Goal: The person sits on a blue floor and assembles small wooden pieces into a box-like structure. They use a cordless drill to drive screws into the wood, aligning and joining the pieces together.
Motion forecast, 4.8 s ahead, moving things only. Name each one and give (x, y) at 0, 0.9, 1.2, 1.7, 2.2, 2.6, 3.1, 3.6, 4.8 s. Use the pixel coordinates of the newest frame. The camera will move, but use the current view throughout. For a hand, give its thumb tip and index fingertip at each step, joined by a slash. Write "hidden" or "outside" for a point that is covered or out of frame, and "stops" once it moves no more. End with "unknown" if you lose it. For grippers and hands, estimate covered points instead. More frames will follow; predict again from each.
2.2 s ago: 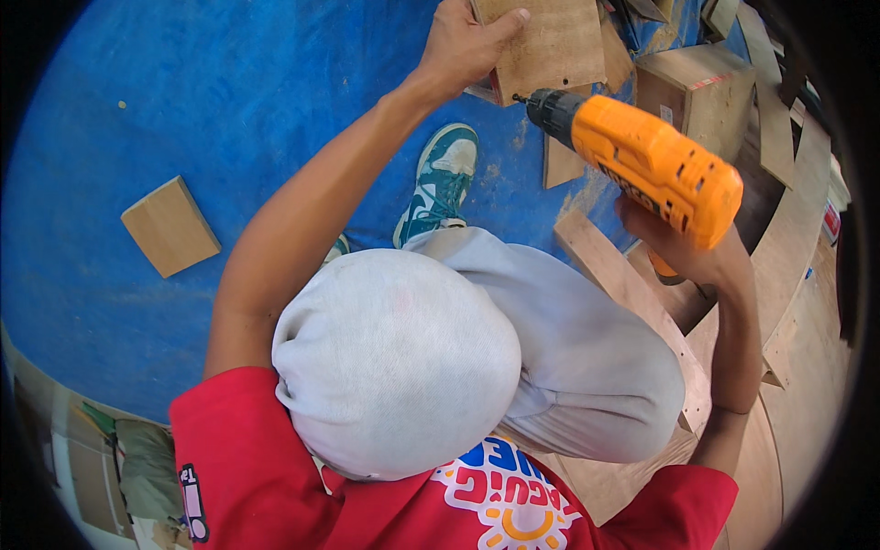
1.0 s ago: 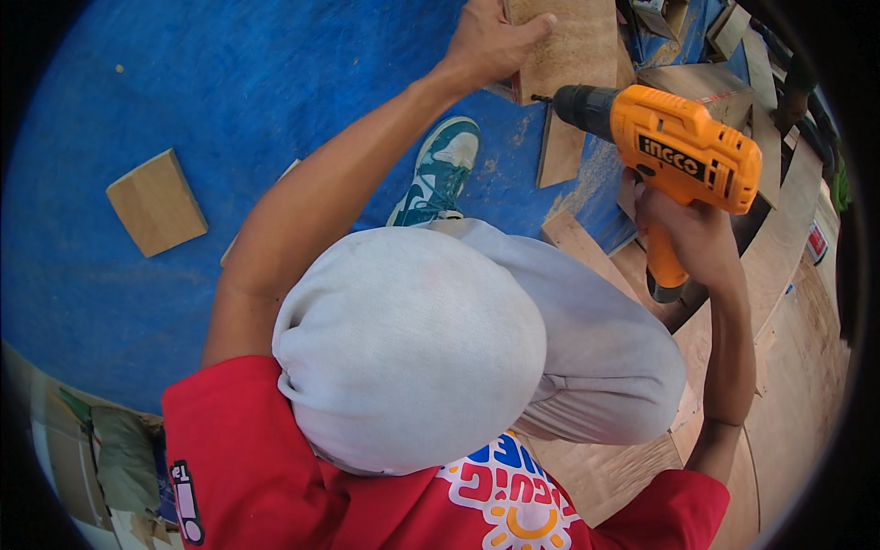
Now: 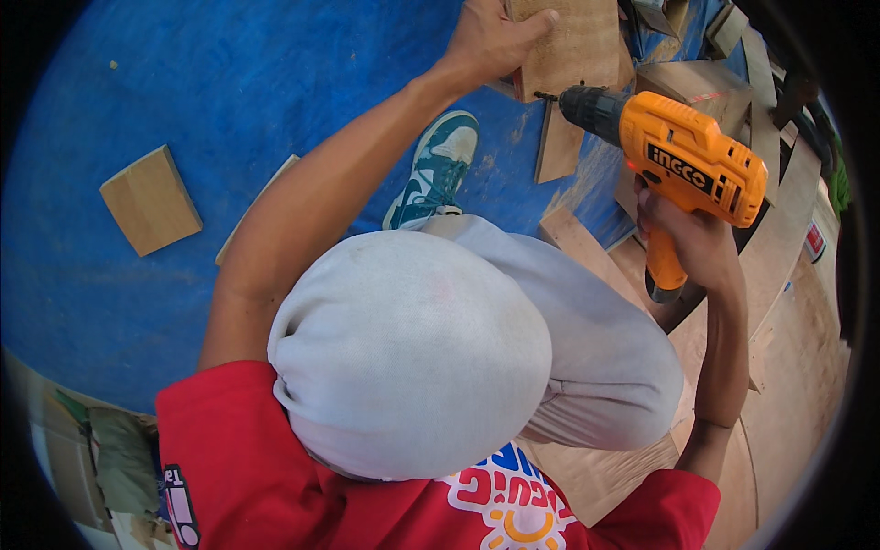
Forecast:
orange cordless drill: (677, 155) (690, 163) (695, 159) (693, 161) (706, 174) (586, 206) (491, 160) (506, 164) (506, 164)
curved plywood box assembly: (567, 47) (567, 50) (569, 49) (568, 49) (564, 51) (514, 40) outside outside (484, 10)
left hand: (557, 10)/outside (557, 11)/outside (556, 10)/outside (556, 10)/outside (555, 8)/outside (511, 113)/(503, 65) (465, 80)/(460, 63) (472, 82)/(467, 66) (467, 10)/outside
right hand: (645, 202)/(638, 178) (654, 212)/(649, 184) (662, 206)/(654, 174) (659, 210)/(654, 183) (675, 221)/(670, 183) (553, 212)/(573, 194) (495, 176)/(512, 149) (603, 60)/(575, 42) outside

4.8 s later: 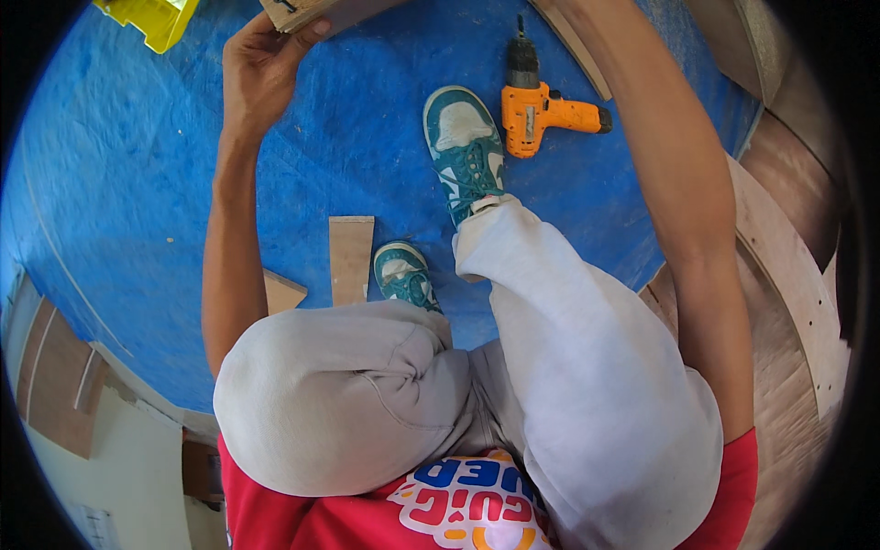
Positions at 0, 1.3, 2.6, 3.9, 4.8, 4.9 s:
orange cordless drill: (531, 109) (531, 109) (667, 91) hidden hidden (742, 86)
curved plywood box assembly: (327, 11) (331, 4) outside outside outside outside
left hand: (314, 30)/(309, 10) (333, 13)/outside (331, 6)/outside outside (328, 0)/outside (325, 2)/outside

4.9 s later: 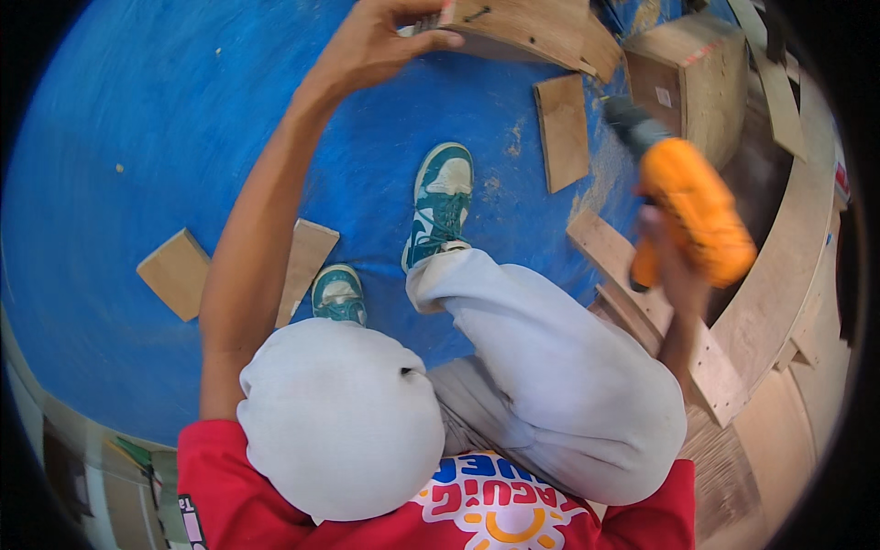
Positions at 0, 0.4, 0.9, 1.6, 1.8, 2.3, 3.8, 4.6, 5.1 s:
orange cordless drill: (681, 199) (514, 177) stops
curved plywood box assembly: (523, 27) (509, 49) (490, 58) (477, 53) (479, 53) (468, 57) hidden (539, 67) (528, 61)
left hand: (450, 35)/(460, 8) (430, 28)/(438, 8) (439, 24)/(445, 7) (444, 27)/(448, 11) (438, 26)/(443, 11) (429, 25)/(438, 2) (434, 29)/(447, 8) (440, 29)/(450, 5) (455, 45)/(452, 6)
right hand: (643, 207)/(650, 178) (527, 186)/(538, 158) (529, 140)/(550, 95) (559, 58)/(542, 39) (560, 56)/(544, 35) (554, 64)/(539, 45) (550, 69)/(543, 44) (556, 70)/(548, 48) (534, 142)/(553, 97)

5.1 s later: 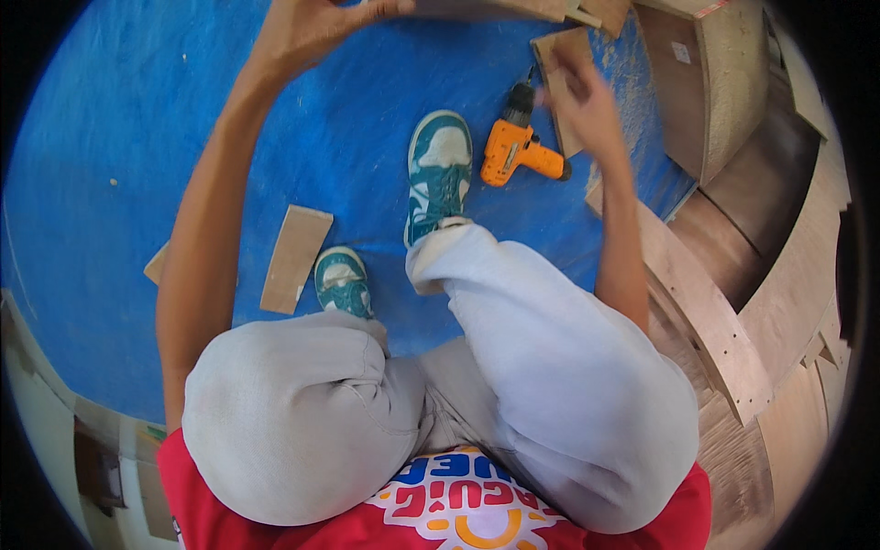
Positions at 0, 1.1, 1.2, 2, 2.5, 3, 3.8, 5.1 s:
orange cordless drill: (513, 146) (601, 125) (628, 121) (689, 39) outside outside (735, 1) (507, 133)
curved plywood box assembly: (502, 8) outside outside outside outside outside outside hidden
left hand: (412, 3)/outside (423, 35)/outside (448, 35)/outside outside outside outside outside outside
right hand: (534, 103)/(554, 52) (561, 152)/(554, 124) (579, 142)/(578, 119) (656, 91)/(644, 69) (658, 56)/(657, 70) (675, 49)/(673, 63) (703, 56)/(701, 68) (551, 63)/(562, 35)

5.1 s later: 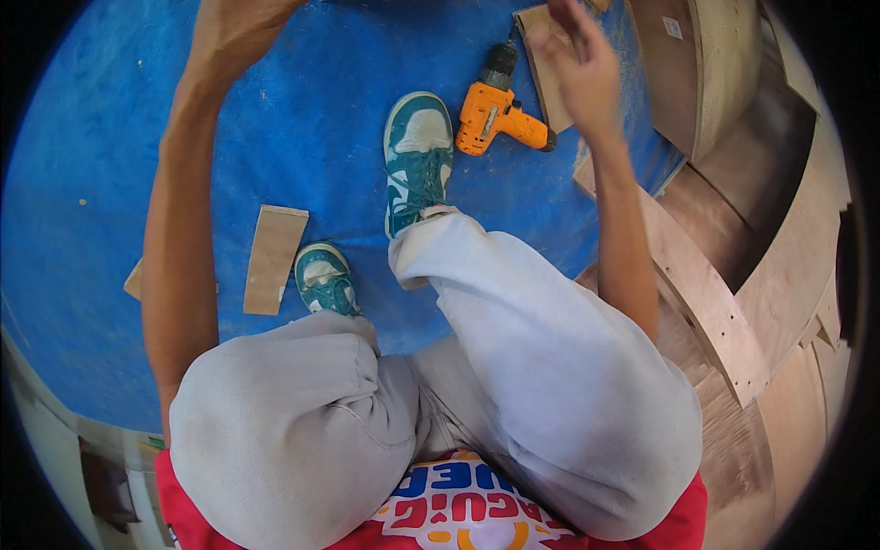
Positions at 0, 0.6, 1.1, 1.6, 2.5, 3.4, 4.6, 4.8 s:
right hand: (536, 36)/(548, 7) outside outside outside outside outside outside outside

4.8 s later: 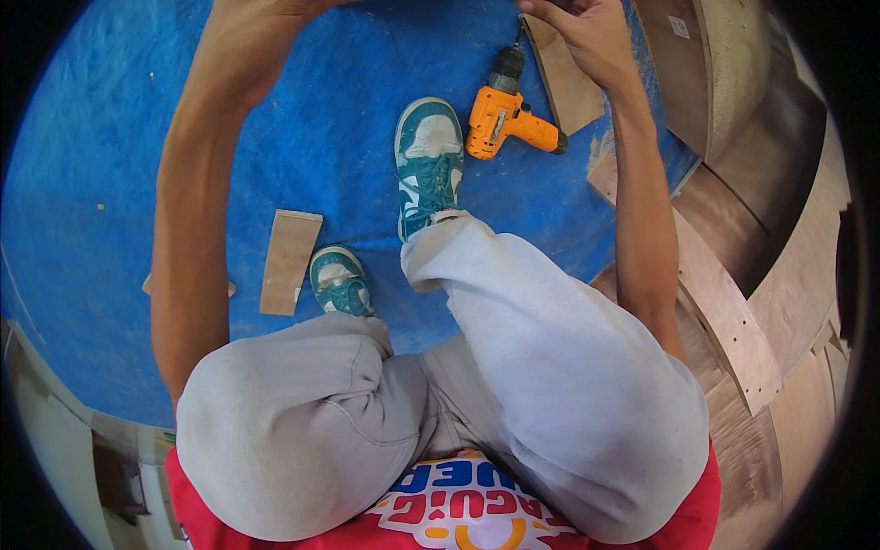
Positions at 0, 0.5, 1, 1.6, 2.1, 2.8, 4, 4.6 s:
right hand: outside outside outside outside outside outside outside (512, 138)/(527, 92)

